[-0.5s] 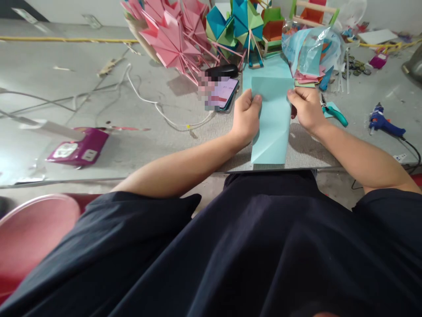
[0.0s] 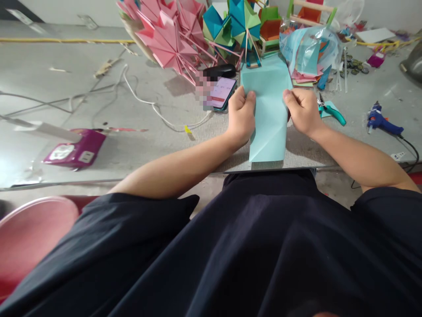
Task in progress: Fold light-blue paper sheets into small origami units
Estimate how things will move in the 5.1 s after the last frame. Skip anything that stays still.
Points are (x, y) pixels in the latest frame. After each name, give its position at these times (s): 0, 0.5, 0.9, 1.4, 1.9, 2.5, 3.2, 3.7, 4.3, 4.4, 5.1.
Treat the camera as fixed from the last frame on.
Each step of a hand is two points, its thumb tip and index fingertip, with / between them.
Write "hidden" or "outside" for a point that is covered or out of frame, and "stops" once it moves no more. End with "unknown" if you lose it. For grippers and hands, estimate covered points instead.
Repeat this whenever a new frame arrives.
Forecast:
light-blue folded paper sheet: (270, 115) (266, 110) (262, 104) (266, 92) (258, 83) (244, 68) (265, 92) (282, 66) (281, 71) (281, 72) (275, 87)
left hand: (259, 85)/(254, 98) (248, 77)/(246, 94) (240, 70)/(239, 89) (258, 89)/(252, 90) (255, 80)/(247, 82) (242, 61)/(242, 75) (261, 92)/(247, 87) (269, 98)/(264, 98) (272, 101)/(263, 104) (273, 101)/(263, 106) (267, 106)/(261, 109)
right hand: (267, 88)/(290, 105) (265, 95)/(289, 110) (265, 100)/(287, 114) (269, 88)/(288, 108) (263, 93)/(288, 112) (260, 101)/(281, 116) unknown

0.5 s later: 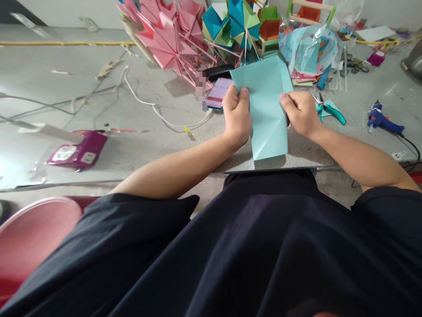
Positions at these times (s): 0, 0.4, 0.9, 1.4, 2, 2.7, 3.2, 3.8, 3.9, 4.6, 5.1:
light-blue folded paper sheet: (265, 110) (261, 104) (266, 92) (257, 83) (244, 68) (264, 92) (282, 65) (281, 70) (280, 71) (275, 86) (276, 91)
left hand: (247, 77)/(246, 94) (240, 70)/(239, 90) (258, 89)/(252, 90) (254, 80)/(247, 82) (241, 61)/(241, 75) (260, 92)/(247, 87) (269, 98)/(263, 98) (272, 101)/(263, 104) (272, 101)/(262, 106) (267, 105)/(261, 109) (266, 98)/(254, 111)
right hand: (265, 94)/(289, 110) (265, 99)/(286, 113) (269, 88)/(288, 107) (262, 93)/(288, 111) (259, 101)/(280, 116) unknown

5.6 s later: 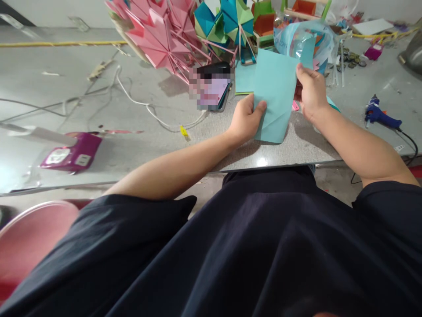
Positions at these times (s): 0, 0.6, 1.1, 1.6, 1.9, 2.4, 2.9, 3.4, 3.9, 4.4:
light-blue folded paper sheet: (276, 95) (277, 96) (277, 94) (266, 78) (266, 77) (274, 88) (276, 88) (275, 88) (274, 86) (264, 75)
left hand: (262, 102)/(251, 111) (265, 102)/(257, 111) (264, 102)/(253, 111) (257, 88)/(246, 102) (262, 90)/(249, 100) (265, 96)/(255, 106) (267, 98)/(257, 107) (266, 97)/(255, 107) (264, 96)/(254, 106) (253, 85)/(246, 98)
right hand: (286, 53)/(292, 80) (278, 67)/(287, 78) (293, 40)/(304, 79) (255, 104)/(268, 101) (262, 88)/(277, 99) (257, 89)/(276, 98) (282, 59)/(289, 77) (292, 42)/(289, 72) (261, 54)/(272, 82) (261, 87)/(281, 106)

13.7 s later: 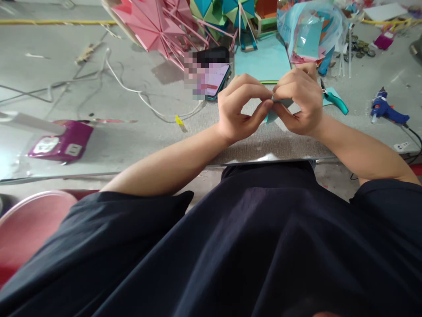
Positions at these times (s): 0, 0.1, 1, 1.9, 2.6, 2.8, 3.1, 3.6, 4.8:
light-blue folded paper sheet: (273, 111) (274, 112) (274, 112) (272, 108) (285, 105) (288, 108) (285, 103) (281, 95) (279, 97)
left hand: (265, 106)/(269, 96) (265, 107)/(270, 96) (268, 102)/(266, 99) (254, 95)/(262, 82) (268, 102)/(268, 100) (270, 104)/(266, 107) (270, 97)/(263, 101) (273, 94)/(262, 98) (272, 95)/(269, 98)
right hand: (265, 102)/(262, 101) (268, 103)/(263, 103) (267, 100)/(263, 92) (274, 87)/(275, 91) (281, 91)/(283, 91) (279, 92)/(281, 94) (281, 87)/(278, 90) (265, 85)/(285, 92) (266, 93)/(274, 92)

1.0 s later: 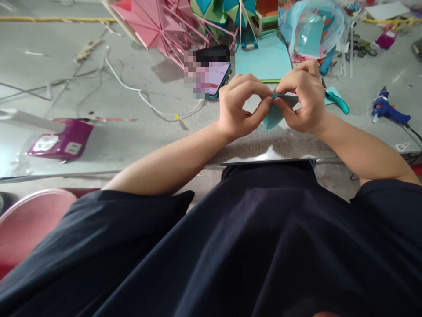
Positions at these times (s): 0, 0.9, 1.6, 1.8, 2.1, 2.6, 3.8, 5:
light-blue folded paper sheet: (275, 111) (272, 107) (285, 104) (288, 108) (286, 102) (281, 94) (280, 96) (273, 96)
left hand: (268, 102)/(267, 98) (255, 95)/(262, 81) (269, 101)/(268, 99) (270, 103)/(267, 106) (270, 96)/(264, 101) (274, 94)/(263, 97) (272, 94)/(269, 98) (269, 95)/(267, 98)
right hand: (268, 99)/(263, 91) (275, 86)/(276, 91) (282, 90)/(284, 90) (279, 91)/(281, 93) (282, 86)/(279, 90) (266, 84)/(285, 91) (266, 92)/(274, 92) (268, 100)/(282, 98)

